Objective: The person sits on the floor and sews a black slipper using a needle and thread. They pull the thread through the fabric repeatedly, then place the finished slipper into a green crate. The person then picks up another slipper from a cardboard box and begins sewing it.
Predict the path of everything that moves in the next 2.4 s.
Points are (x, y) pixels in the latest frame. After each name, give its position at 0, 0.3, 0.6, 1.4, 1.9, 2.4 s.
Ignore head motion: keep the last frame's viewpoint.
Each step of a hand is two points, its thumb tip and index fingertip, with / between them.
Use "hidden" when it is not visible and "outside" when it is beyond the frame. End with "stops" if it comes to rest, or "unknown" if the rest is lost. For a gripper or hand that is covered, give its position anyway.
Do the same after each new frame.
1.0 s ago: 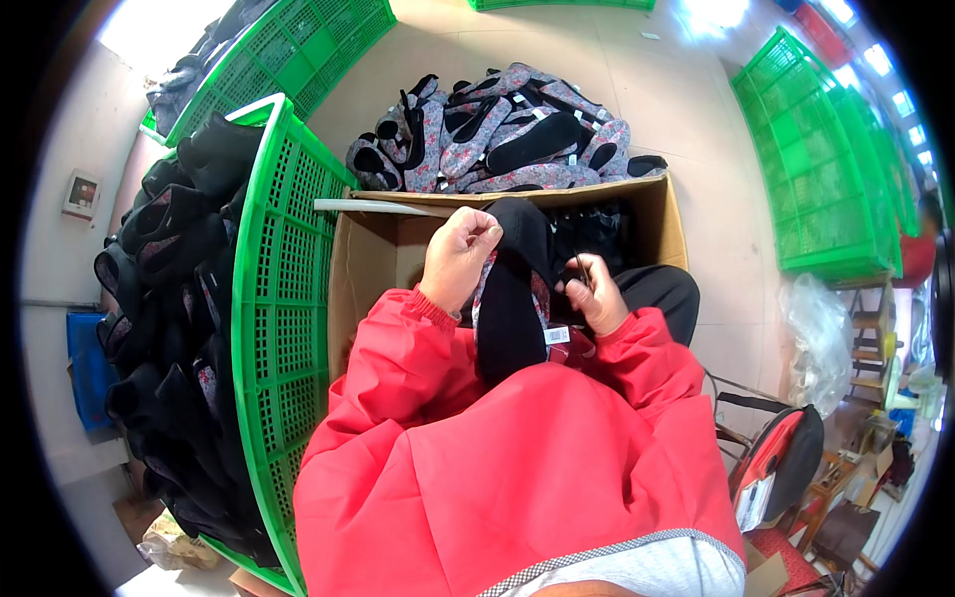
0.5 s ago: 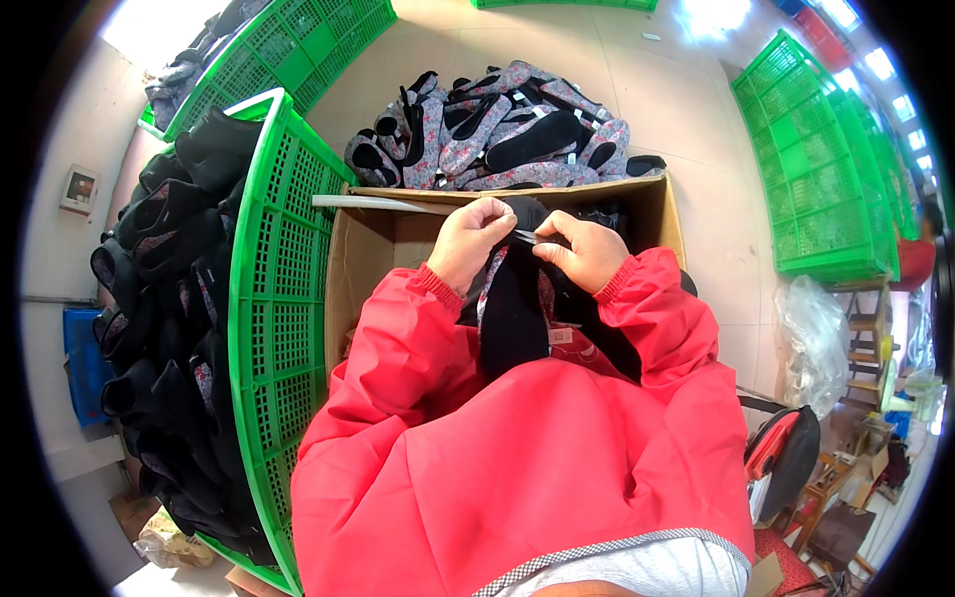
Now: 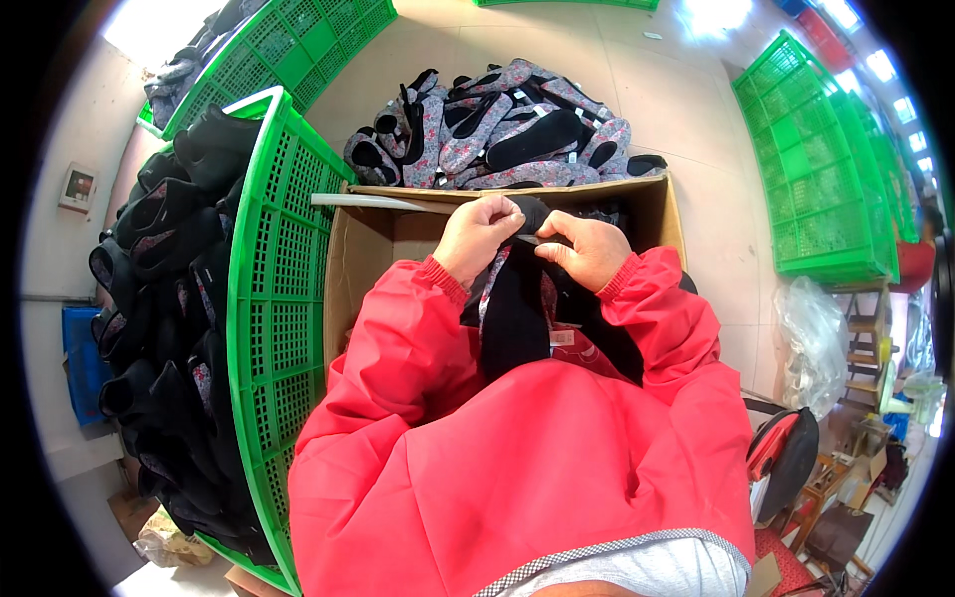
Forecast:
black slipper with floral trim: (516, 303) (516, 303) (516, 303) (514, 312) (502, 313) (486, 258)
small thread snips: (536, 240) (555, 243) (574, 268) (565, 300) (562, 297) (568, 285)
left hand: (521, 219)/(519, 220) (548, 190)/(541, 191) (570, 185)/(577, 169) (492, 289)/(481, 283) (460, 264)/(453, 261) (436, 242)/(436, 239)
right hand: (542, 250)/(548, 236) (547, 250)/(550, 242) (555, 273)/(570, 257) (544, 307)/(554, 302) (554, 301)/(552, 292) (546, 322)/(553, 285)

